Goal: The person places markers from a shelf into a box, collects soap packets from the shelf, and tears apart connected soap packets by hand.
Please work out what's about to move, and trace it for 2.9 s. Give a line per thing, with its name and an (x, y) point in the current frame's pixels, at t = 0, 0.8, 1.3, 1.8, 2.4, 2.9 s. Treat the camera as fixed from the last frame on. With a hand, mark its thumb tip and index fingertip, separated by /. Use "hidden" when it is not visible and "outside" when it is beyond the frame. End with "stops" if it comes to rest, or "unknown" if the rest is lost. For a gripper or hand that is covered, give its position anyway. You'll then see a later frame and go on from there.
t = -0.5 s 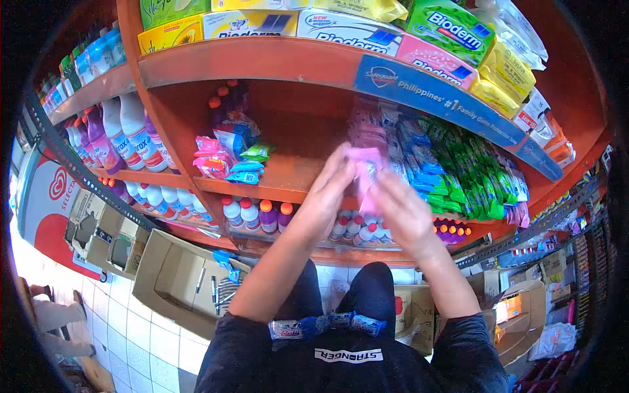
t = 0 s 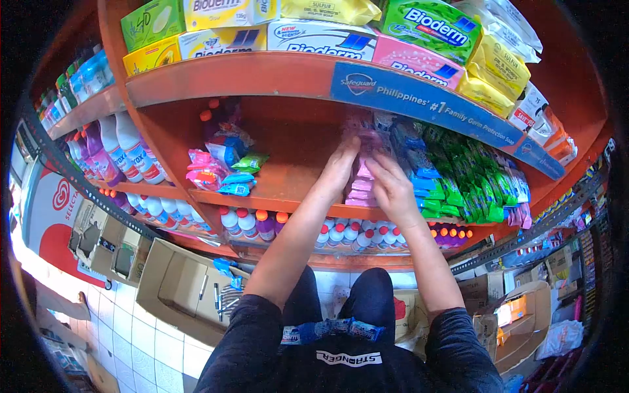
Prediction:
strip of connected blue soap packets: (332, 329) (337, 324) (372, 325) (367, 316) (392, 318) (387, 311)
left hand: (356, 139)/(367, 130) (305, 341)/(304, 310) (310, 342)/(307, 326) (359, 323)/(365, 299) (384, 323)/(384, 312) (386, 310)/(381, 310)
right hand: (379, 179)/(369, 161) (369, 337)/(371, 317) (411, 326)/(413, 316) (393, 320)/(398, 303) (394, 322)/(394, 317) (393, 310)/(390, 306)

